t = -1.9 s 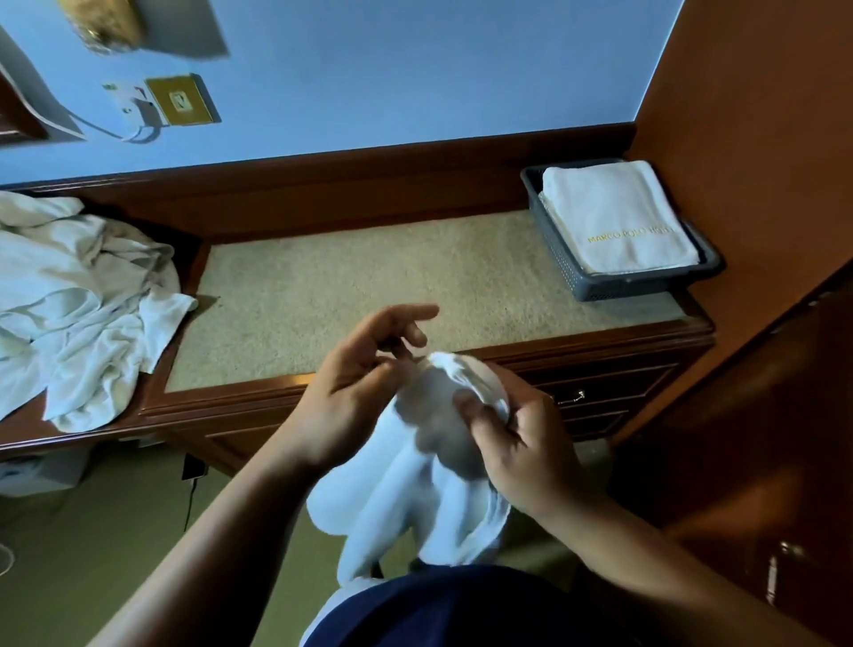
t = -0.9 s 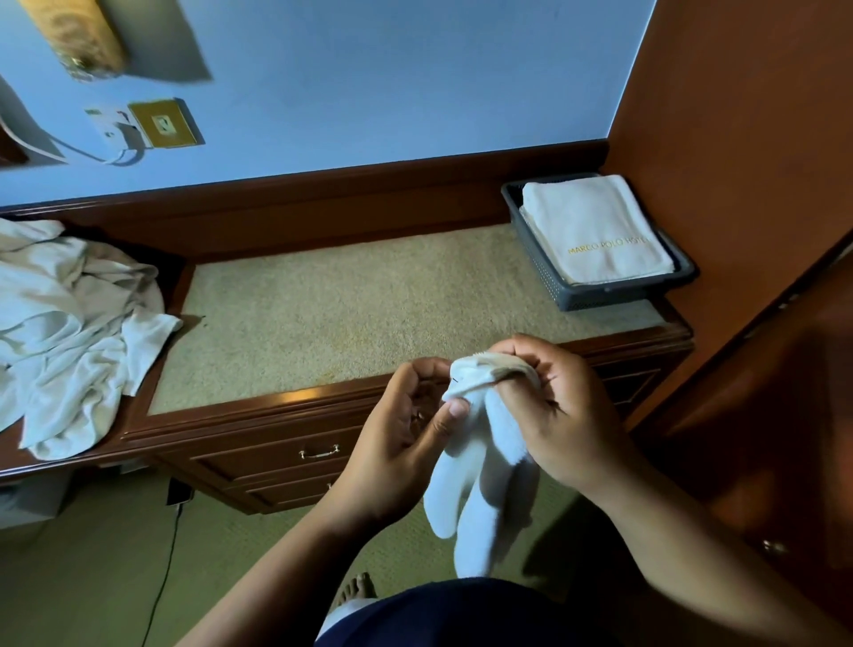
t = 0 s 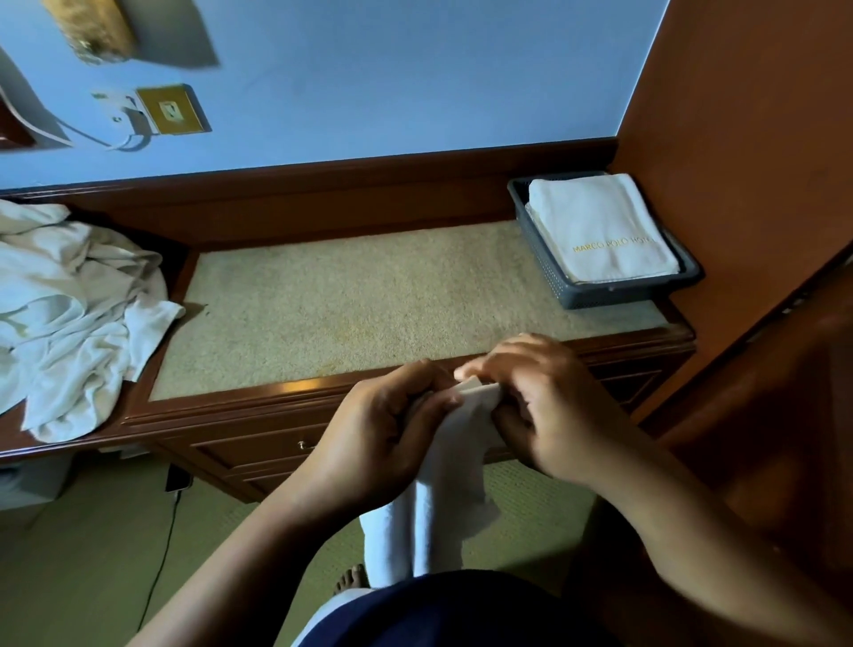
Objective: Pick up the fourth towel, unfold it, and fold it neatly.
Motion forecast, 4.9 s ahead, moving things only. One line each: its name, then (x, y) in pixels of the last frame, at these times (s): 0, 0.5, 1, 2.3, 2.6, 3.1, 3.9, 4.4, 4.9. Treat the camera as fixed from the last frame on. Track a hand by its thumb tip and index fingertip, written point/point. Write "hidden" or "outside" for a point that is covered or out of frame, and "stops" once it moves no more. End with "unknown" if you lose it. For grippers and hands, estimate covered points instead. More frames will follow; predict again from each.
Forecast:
white hotel towel with gold lettering: (440, 487) (415, 491) (454, 462) (334, 302) (329, 271) (334, 281) (340, 310) (353, 308) (365, 306)
left hand: (452, 390)/(450, 408) (444, 401)/(435, 401) (387, 516)/(369, 529) (143, 236)/(137, 244) (160, 201)/(157, 203) (201, 234)/(198, 235) (329, 365)/(339, 337) (396, 360)/(400, 349) (412, 384)/(411, 370)
right hand: (494, 394)/(464, 368) (482, 401)/(476, 403) (443, 314)/(513, 341) (471, 211)/(485, 200) (451, 166)/(459, 162) (454, 203)/(456, 197) (477, 333)/(511, 326) (501, 350)/(514, 354) (528, 358)/(539, 357)

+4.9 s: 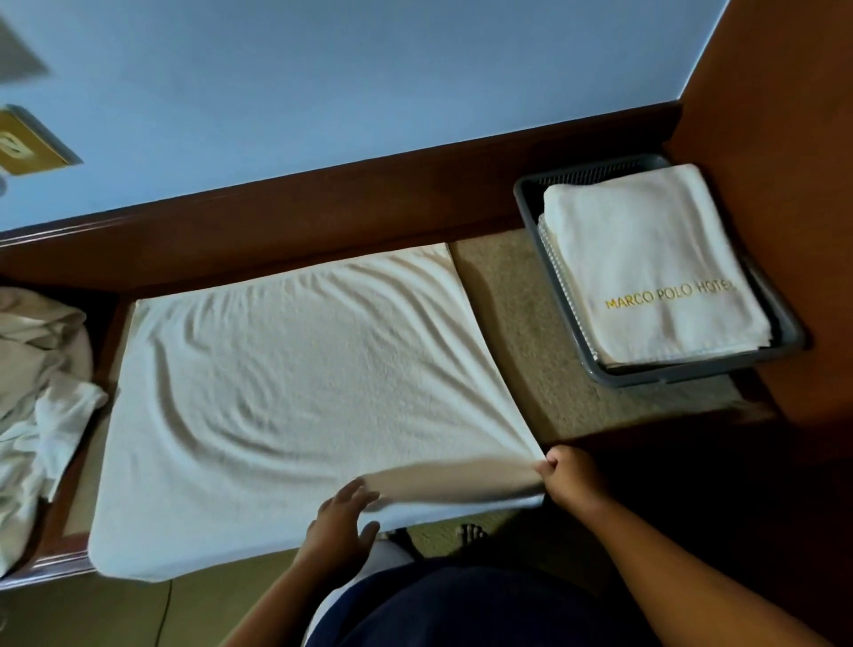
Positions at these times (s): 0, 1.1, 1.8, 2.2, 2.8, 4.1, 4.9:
white hotel towel with gold lettering: (313, 407) (296, 398) (268, 384) (223, 353) (340, 395) (348, 404) (351, 390)
left hand: (378, 521)/(379, 489) (105, 547)/(78, 534) (93, 514)/(74, 527) (109, 522)/(101, 521) (187, 589)/(188, 579) (250, 627)/(245, 632) outside/(230, 641)
right hand: (538, 465)/(553, 476) (289, 507)/(282, 482) (171, 474)/(165, 446) (126, 436)/(100, 454) (237, 301)/(229, 305) (300, 495)/(325, 499) (374, 575)/(378, 545)

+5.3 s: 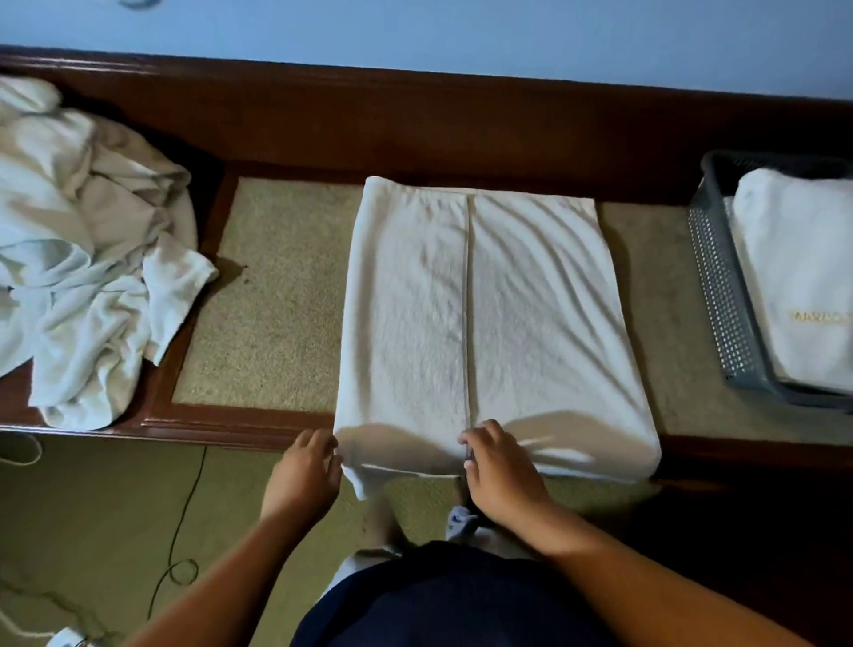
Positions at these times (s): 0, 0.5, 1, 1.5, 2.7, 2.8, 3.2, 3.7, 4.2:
white hotel towel with gold lettering: (486, 334) (492, 325) (472, 326) (480, 332) (422, 344) (417, 343) (420, 342) (420, 331) (425, 334)
left hand: (335, 460)/(334, 449) (364, 421)/(366, 397) (401, 248)/(372, 213) (411, 246)/(385, 207) (320, 408)/(318, 372) (313, 405)/(313, 372) (321, 422)/(336, 398) (335, 452)/(355, 421) (351, 464)/(376, 412)
right hand: (471, 461)/(461, 441) (436, 395)/(421, 357) (428, 258)/(449, 224) (507, 260)/(537, 241) (366, 449)/(390, 399) (330, 466)/(351, 406) (461, 521)/(472, 491) (464, 469)/(465, 481) (469, 370)/(501, 346)

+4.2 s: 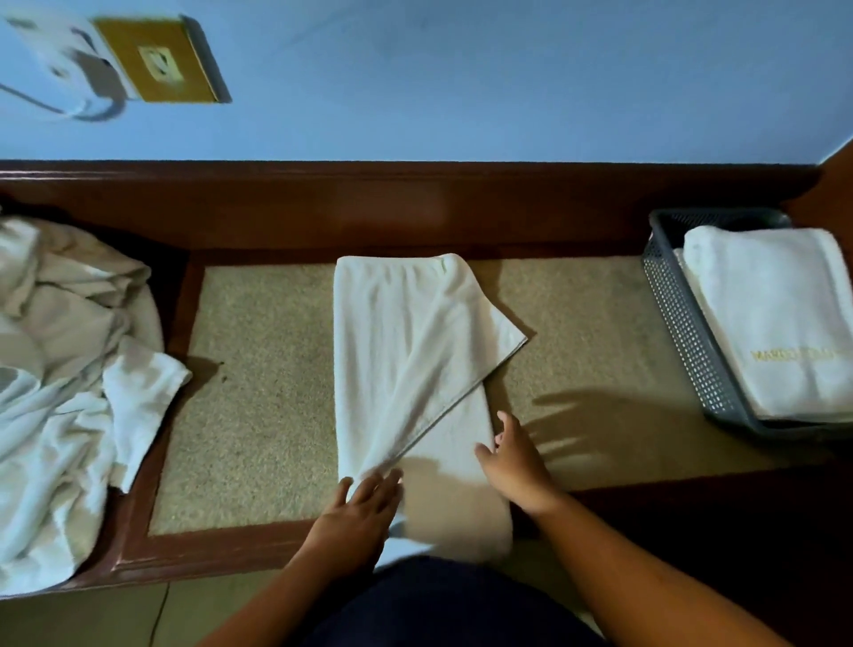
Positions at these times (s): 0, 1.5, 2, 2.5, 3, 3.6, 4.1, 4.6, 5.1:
white hotel towel with gold lettering: (420, 407) (412, 373) (410, 393) (415, 414) (415, 437) (425, 435) (423, 414) (417, 356) (405, 330)
left hand: (365, 570)/(384, 504) (350, 316)/(343, 320) (368, 450)/(357, 408) (370, 540)/(343, 511) (385, 572)/(368, 563) (355, 484)/(301, 412) (330, 430)/(357, 413) (360, 408)/(355, 368) (344, 278)/(344, 290)
right hand: (475, 445)/(500, 412) (431, 286)/(431, 249) (441, 417)/(453, 375) (477, 528)/(507, 495) (481, 538)/(501, 521) (493, 448)/(541, 376) (534, 437)/(509, 386) (497, 396)/(491, 352) (448, 265)/(453, 273)

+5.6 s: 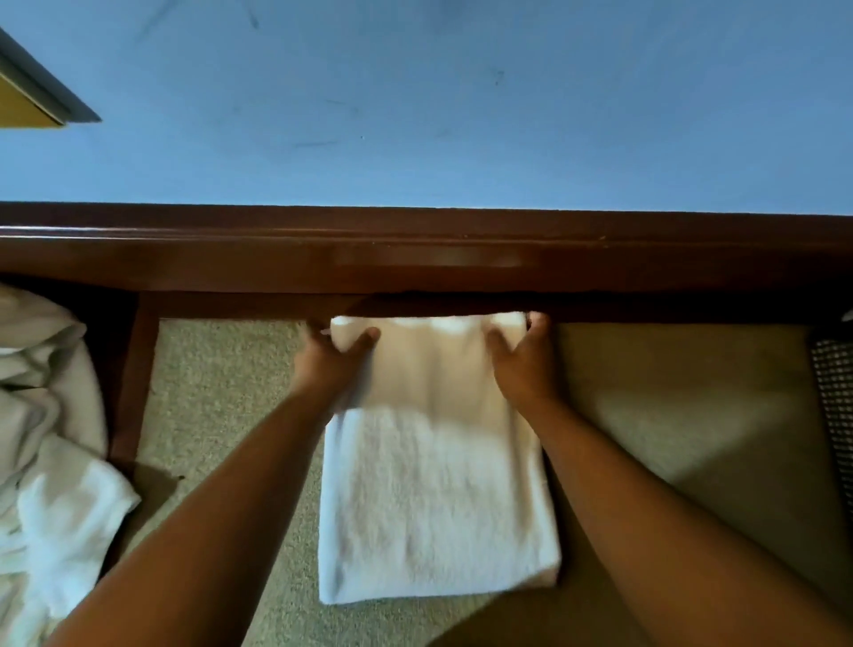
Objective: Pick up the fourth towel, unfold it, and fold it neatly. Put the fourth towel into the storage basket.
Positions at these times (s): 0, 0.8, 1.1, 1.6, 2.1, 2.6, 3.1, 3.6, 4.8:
white hotel towel with gold lettering: (437, 454) (419, 581) (419, 544) (421, 575) (421, 594) (420, 579) (421, 548) (422, 574) outside
left hand: (372, 329)/(337, 328) outside outside outside outside (413, 575)/(376, 497) (365, 400)/(341, 357) outside/(365, 581) outside
right hand: (490, 329)/(518, 321) outside outside/(537, 621) outside outside/(533, 625) (445, 584)/(478, 500) (465, 395)/(480, 352) (467, 646)/(505, 552) outside

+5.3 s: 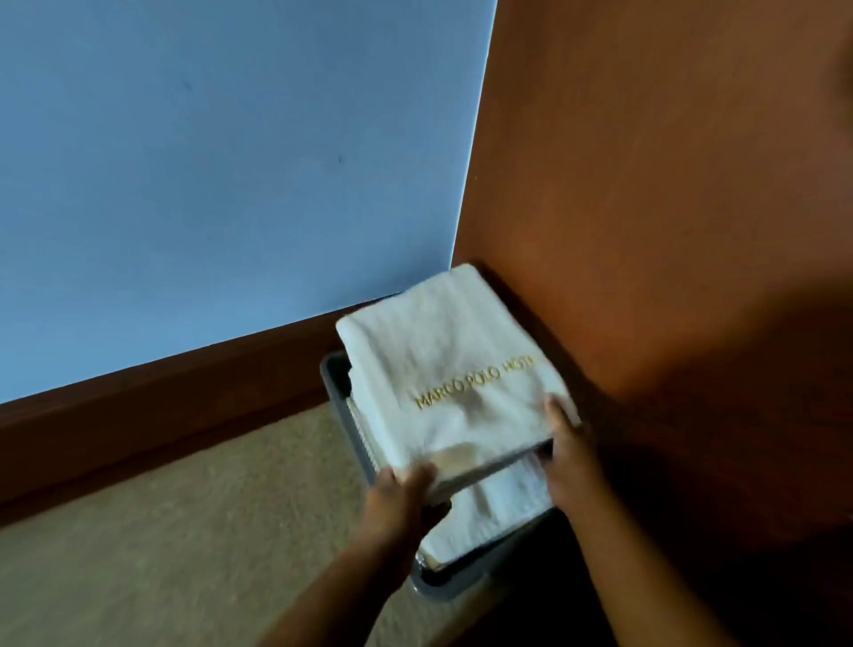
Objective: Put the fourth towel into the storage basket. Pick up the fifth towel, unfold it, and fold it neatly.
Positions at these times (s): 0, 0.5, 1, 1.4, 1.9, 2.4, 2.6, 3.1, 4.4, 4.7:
white hotel towel with gold lettering: (453, 374) (455, 437) stops
left hand: (443, 467)/(435, 467) (439, 541)/(423, 542) (290, 564)/(283, 565) outside outside unknown
right hand: (540, 401)/(539, 403) (546, 477)/(577, 448) (387, 517)/(387, 484) outside outside outside outside unknown

